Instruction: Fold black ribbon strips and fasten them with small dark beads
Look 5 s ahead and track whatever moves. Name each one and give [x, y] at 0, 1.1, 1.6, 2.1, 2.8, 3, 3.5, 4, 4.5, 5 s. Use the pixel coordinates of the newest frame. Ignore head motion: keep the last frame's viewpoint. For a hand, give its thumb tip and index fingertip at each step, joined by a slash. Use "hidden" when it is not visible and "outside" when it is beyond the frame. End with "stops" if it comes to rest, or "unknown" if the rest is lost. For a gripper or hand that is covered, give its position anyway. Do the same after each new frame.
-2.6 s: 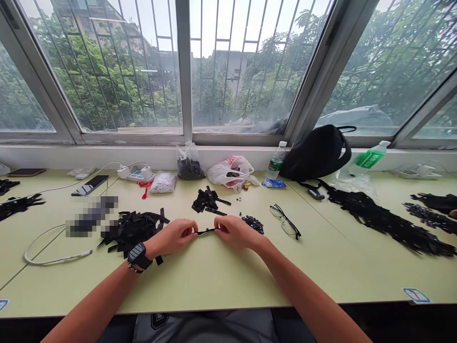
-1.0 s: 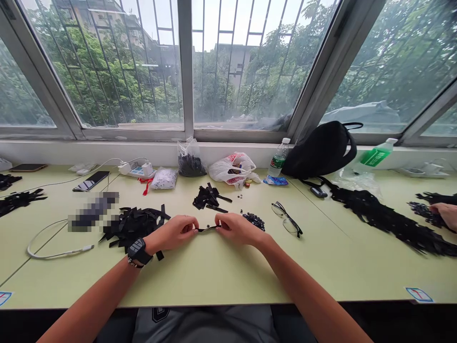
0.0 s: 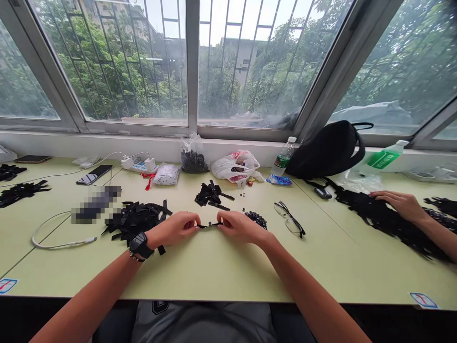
right hand: [223, 228]/[223, 227] [224, 228]/[223, 227] [224, 228]/[222, 227] [223, 228]/[223, 227] [223, 228]/[222, 227] [224, 228]/[223, 227] [224, 226]/[227, 229] [219, 225]/[225, 230] [222, 215]/[227, 217] [225, 216]/[226, 208]

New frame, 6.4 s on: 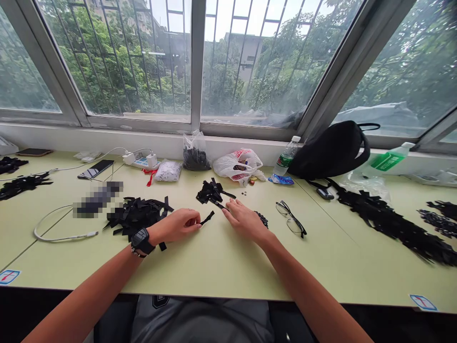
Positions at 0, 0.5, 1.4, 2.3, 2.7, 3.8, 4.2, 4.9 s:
black ribbon strip: [206, 219] [206, 219] [206, 220] [207, 219] [207, 219] [206, 219] [206, 219] [197, 224]
small dark bead: hidden hidden hidden hidden hidden [236, 217] [223, 223] hidden
right hand: [225, 212]/[226, 212] [226, 208]/[230, 212] [236, 209]/[227, 206] [244, 207]/[236, 206] [247, 211]/[241, 214] [240, 219]/[238, 221] [228, 223]/[225, 225] [217, 220]/[214, 219]

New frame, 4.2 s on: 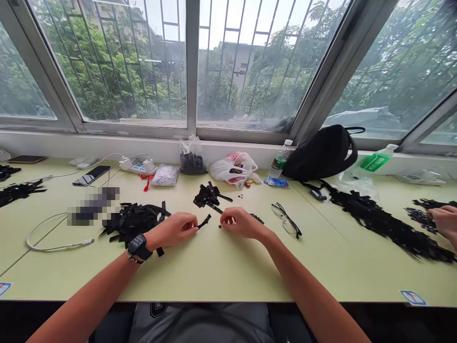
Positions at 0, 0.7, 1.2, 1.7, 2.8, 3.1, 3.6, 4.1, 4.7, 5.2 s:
black ribbon strip: [203, 223] [195, 228] [206, 214] [207, 210] [204, 221] [205, 220] [205, 219] [204, 222] stops
left hand: [198, 229]/[194, 233] [200, 223]/[199, 228] [199, 222]/[206, 207] [201, 224]/[206, 212] [198, 223]/[200, 226] [199, 228]/[208, 220] [199, 229]/[207, 224] [200, 231]/[209, 222] [200, 231]/[208, 225] [200, 231]/[207, 227]
right hand: [225, 226]/[223, 228] [214, 223]/[211, 223] [212, 229]/[203, 218] [215, 212]/[212, 214] [213, 223]/[211, 225] [215, 223]/[210, 222] [214, 223]/[209, 222] [215, 221]/[211, 224] stops

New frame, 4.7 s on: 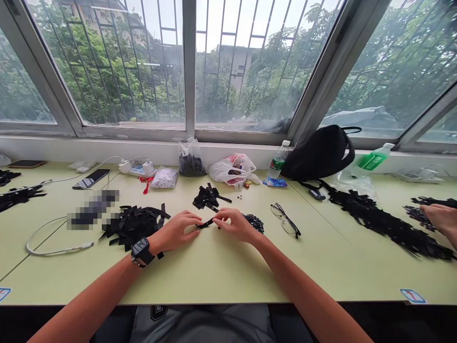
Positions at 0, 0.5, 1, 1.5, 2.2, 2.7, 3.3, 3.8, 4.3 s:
left hand: [200, 232]/[207, 227] [200, 232]/[207, 229] [201, 233]/[209, 229] [203, 234]/[210, 235] stops
right hand: [215, 221]/[212, 225] [215, 222]/[213, 227] [215, 223]/[214, 229] [216, 224]/[215, 230] [213, 236]/[208, 235] [212, 235]/[209, 236] [212, 235]/[208, 233] stops

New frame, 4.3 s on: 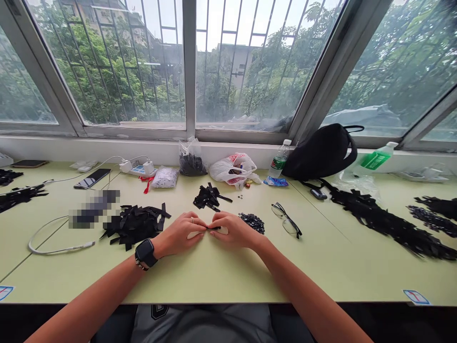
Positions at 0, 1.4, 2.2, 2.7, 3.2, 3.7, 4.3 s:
black ribbon strip: [212, 228] [210, 226] [208, 228] [208, 226] [203, 231] stops
left hand: [204, 235]/[212, 236] [205, 237]/[211, 239] [204, 236]/[210, 239] [204, 235]/[209, 238] [203, 230]/[208, 233] [205, 238]/[213, 225] [203, 239]/[212, 226]
right hand: [213, 235]/[207, 231] [214, 230]/[213, 234] [213, 230]/[209, 232] [213, 232]/[210, 235] [213, 233]/[209, 234] [214, 235]/[208, 234] [241, 212]/[241, 214]

